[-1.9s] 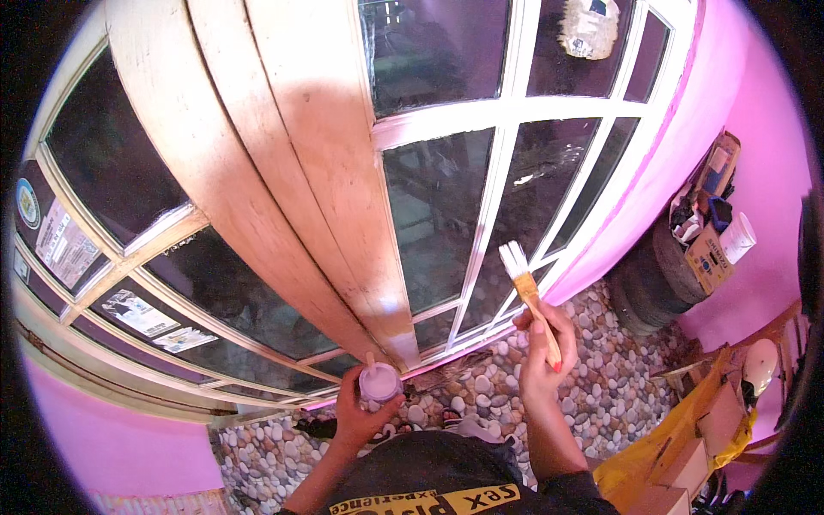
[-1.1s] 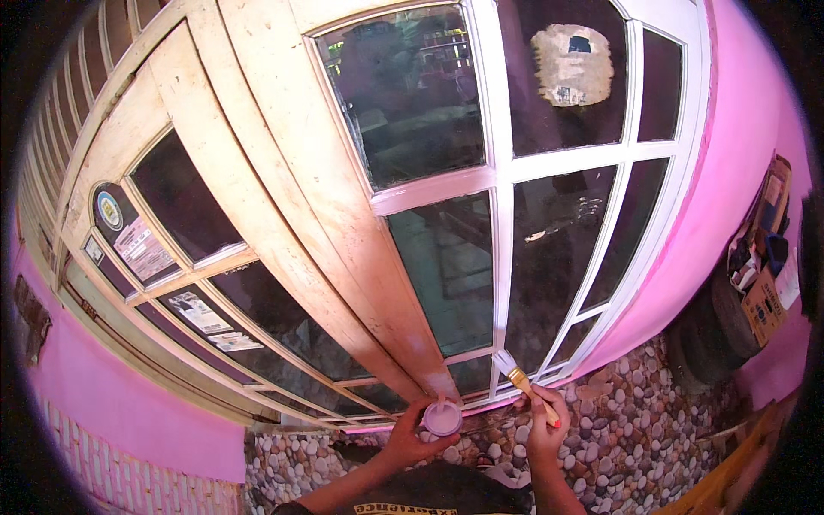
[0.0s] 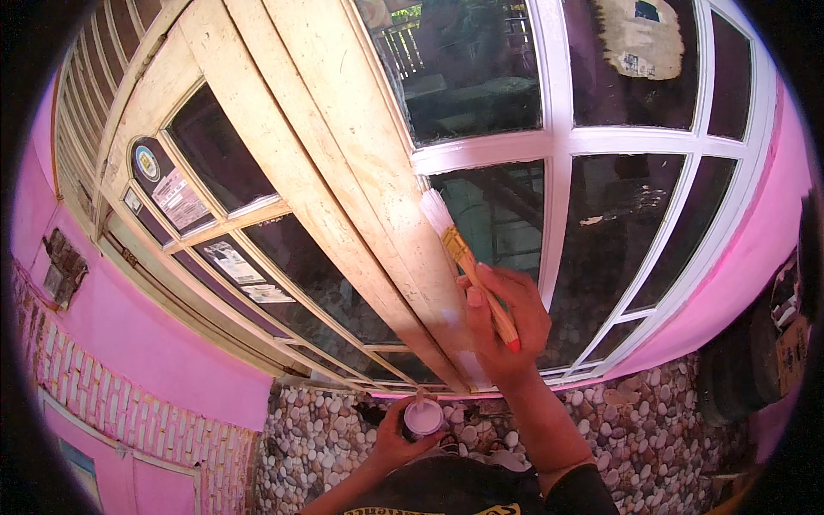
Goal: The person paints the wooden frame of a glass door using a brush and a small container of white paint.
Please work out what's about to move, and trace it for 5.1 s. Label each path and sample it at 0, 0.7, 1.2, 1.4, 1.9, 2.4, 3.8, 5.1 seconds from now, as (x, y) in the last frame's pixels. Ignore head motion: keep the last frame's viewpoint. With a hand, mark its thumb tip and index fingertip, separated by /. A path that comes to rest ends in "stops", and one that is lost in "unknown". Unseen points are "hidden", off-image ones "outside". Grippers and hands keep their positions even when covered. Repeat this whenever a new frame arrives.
wooden paintbrush with red tip: (465, 261) (489, 359) (415, 377) (396, 376) (387, 373) (428, 359) (462, 262) (441, 265)
small paint can with stir stick: (422, 418) (420, 386) (406, 373) (399, 371) (377, 374) (381, 375) (408, 395) (402, 400)
left hand: (443, 435)/(421, 397) (442, 401)/(409, 366) (430, 387)/(395, 353) (419, 387)/(383, 352) (396, 389)/(365, 355) (403, 388)/(370, 354) (439, 402)/(397, 380) (433, 409)/(394, 386)
right hand: (479, 294)/(484, 271) (520, 357)/(515, 346) (420, 380)/(424, 371) (398, 379)/(399, 369) (394, 369)/(397, 367) (447, 340)/(443, 347) (458, 289)/(463, 268) (435, 294)/(440, 270)

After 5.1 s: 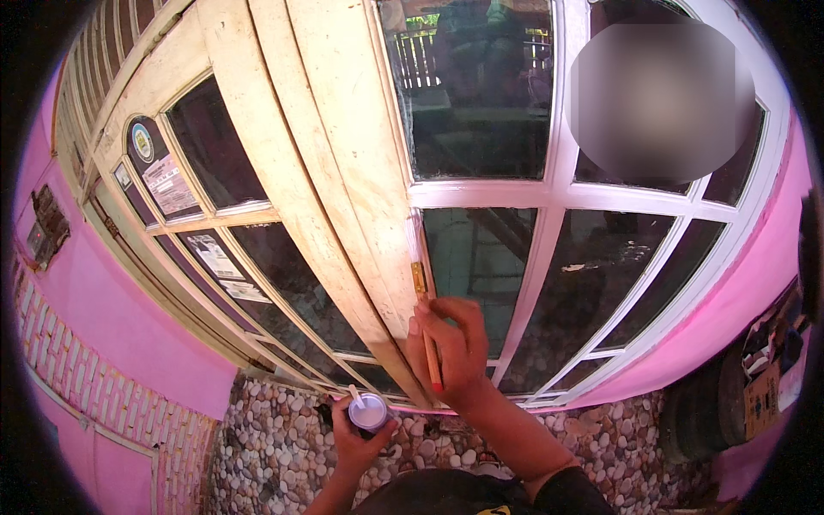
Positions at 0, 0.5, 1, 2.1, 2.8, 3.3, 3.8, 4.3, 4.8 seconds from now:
wooden paintbrush with red tip: (422, 296) (420, 285) (428, 297) (439, 316) (442, 328) (447, 333) (428, 282) (432, 287) (457, 350)
small paint can with stir stick: (367, 413) (366, 417) (366, 416) (368, 417) (372, 416) (374, 414) (375, 413) (374, 413) (380, 398)
left hand: (397, 425)/(360, 399) (395, 428)/(358, 403) (395, 428)/(358, 403) (396, 430)/(359, 404) (399, 428)/(362, 402) (400, 426)/(362, 399) (401, 426)/(365, 398) (401, 427)/(364, 398) (404, 412)/(368, 383)
right hand: (413, 322)/(421, 302) (410, 310)/(419, 292) (424, 316)/(429, 303) (433, 339)/(444, 325) (438, 345)/(444, 331) (444, 348)/(450, 335) (426, 304)/(431, 291) (426, 311)/(432, 295) (466, 366)/(477, 349)

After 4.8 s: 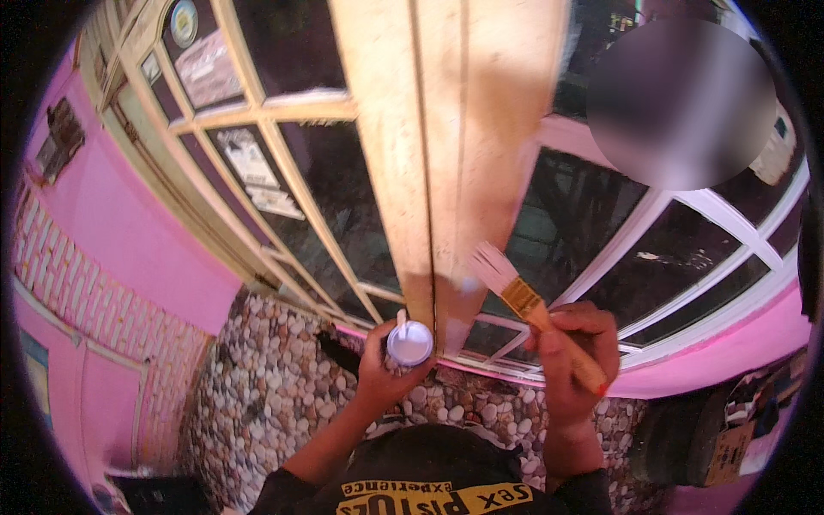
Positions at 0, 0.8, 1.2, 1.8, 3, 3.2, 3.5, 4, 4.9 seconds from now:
wooden paintbrush with red tip: (537, 314) (446, 347) (467, 338) (499, 334) (532, 307) (549, 276) (557, 252) (573, 217) (595, 178)
small paint can with stir stick: (408, 345) (416, 341) (416, 342) (435, 342) (435, 332) (432, 335) (422, 340) (417, 344) (412, 348)
left hand: (432, 365)/(399, 327) (435, 360)/(408, 321) (439, 364)/(406, 318) (457, 363)/(427, 317) (456, 353)/(429, 314) (454, 356)/(426, 317) (447, 361)/(415, 320) (440, 364)/(412, 328) (435, 369)/(405, 330)
right hand: (543, 334)/(558, 317) (448, 345)/(456, 344) (466, 327)/(474, 335) (531, 304)/(508, 322) (546, 320)/(541, 310) (565, 292)/(562, 277) (564, 270)/(575, 250) (583, 229)/(593, 210) (609, 194)/(615, 164)

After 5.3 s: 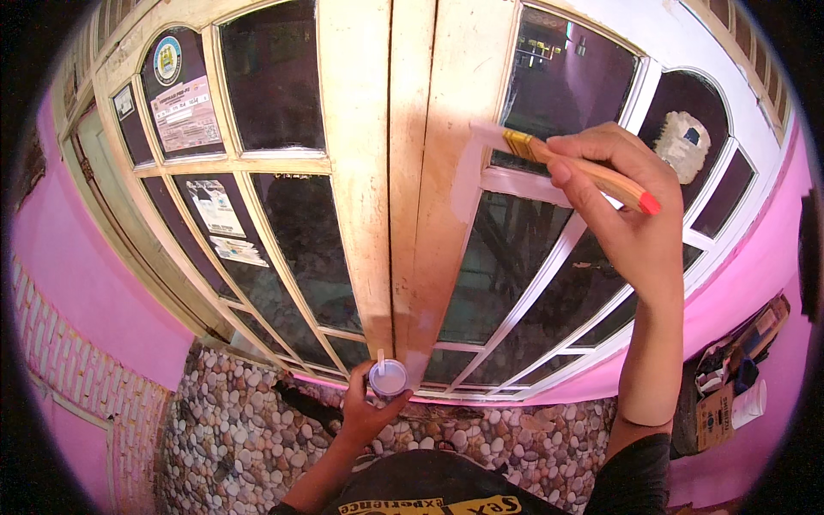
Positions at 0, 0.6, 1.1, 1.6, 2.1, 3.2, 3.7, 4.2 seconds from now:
wooden paintbrush with red tip: (547, 156) (529, 204) (497, 268) (489, 274) (490, 272) (495, 216) (485, 205) (466, 201)
small paint can with stir stick: (386, 379) (386, 382) (386, 384) (384, 385) (383, 385) (381, 385) (377, 387) (375, 392)
left hand: (408, 396)/(377, 365) (406, 398)/(376, 366) (408, 400)/(377, 369) (406, 400)/(375, 369) (406, 400)/(374, 371) (405, 400)/(372, 369) (400, 402)/(368, 371) (396, 409)/(367, 374)
right hand: (560, 183)/(559, 163) (550, 203)/(547, 188) (503, 277)/(504, 258) (495, 283)/(495, 268) (500, 283)/(493, 264) (509, 218)/(506, 198) (501, 205)/(498, 187) (486, 197)/(486, 180)

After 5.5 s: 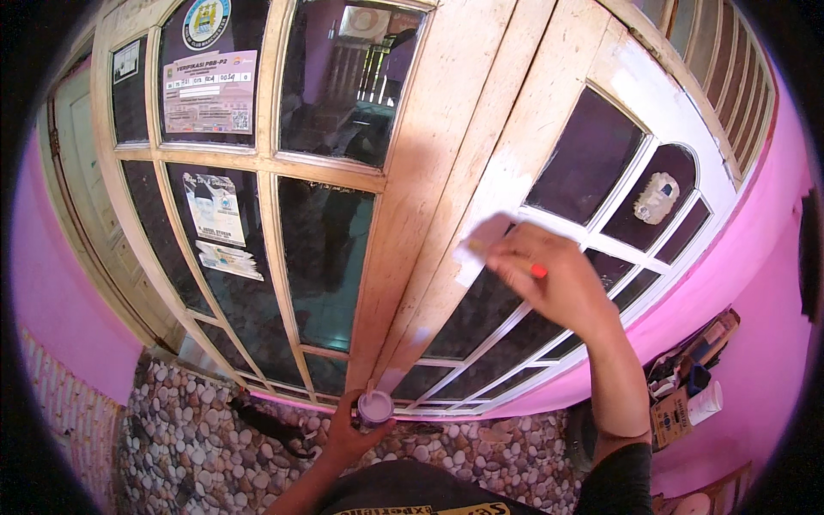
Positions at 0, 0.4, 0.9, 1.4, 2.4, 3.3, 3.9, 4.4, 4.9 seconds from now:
wooden paintbrush with red tip: (492, 255) (493, 263) (524, 256) (520, 223) (535, 226) (581, 173) (612, 158) (497, 351) (444, 379)
small paint can with stir stick: (373, 409) (374, 410) (373, 409) (374, 409) (374, 408) (379, 407) (379, 406) (380, 396) (398, 394)
left hand: (395, 425)/(365, 391) (394, 426)/(364, 393) (393, 425)/(364, 391) (395, 425)/(366, 391) (395, 425)/(367, 392) (399, 423)/(370, 391) (399, 423)/(369, 388) (399, 415)/(368, 380) (416, 410)/(388, 375)
right hand: (505, 266)/(502, 255) (501, 271)/(503, 258) (536, 273)/(530, 260) (531, 241)/(536, 228) (552, 238)/(554, 223) (593, 184)/(598, 177) (631, 175)/(631, 171) (507, 357)/(509, 346) (448, 374)/(454, 369)

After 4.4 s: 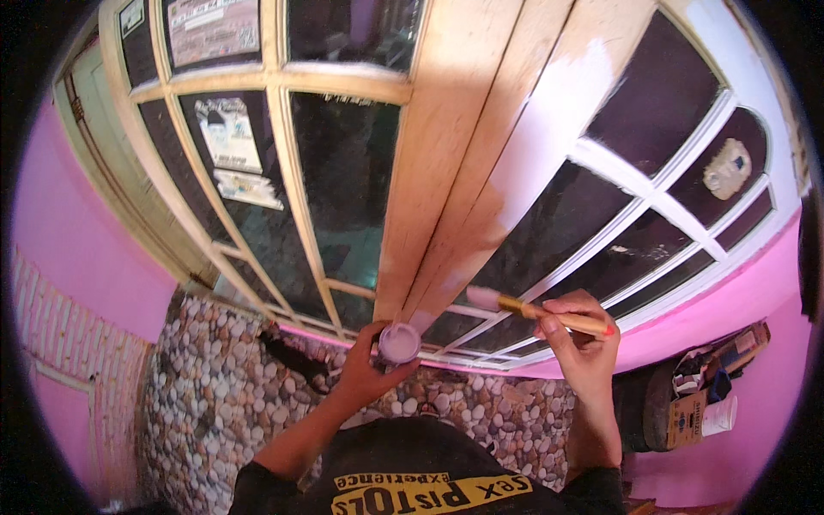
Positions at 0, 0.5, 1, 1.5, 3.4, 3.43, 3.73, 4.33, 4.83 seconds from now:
wooden paintbrush with red tip: (533, 312) (468, 334) (456, 334) (484, 321) (532, 210) (545, 203) (505, 243) (544, 209) (532, 230)
small paint can with stir stick: (398, 344) (418, 343) (417, 347) (421, 339) (387, 361) stops
left hand: (415, 367)/(388, 324) (435, 363)/(409, 321) (439, 366)/(410, 324) (440, 355)/(414, 317) (410, 383)/(380, 341) stops
right hand: (543, 321)/(548, 307) (473, 329)/(481, 324) (457, 328)/(469, 325) (501, 304)/(499, 309) (542, 225)/(541, 215) (555, 218)/(553, 208) (514, 252)/(514, 243) (542, 228)/(544, 218) (538, 248)/(542, 237)

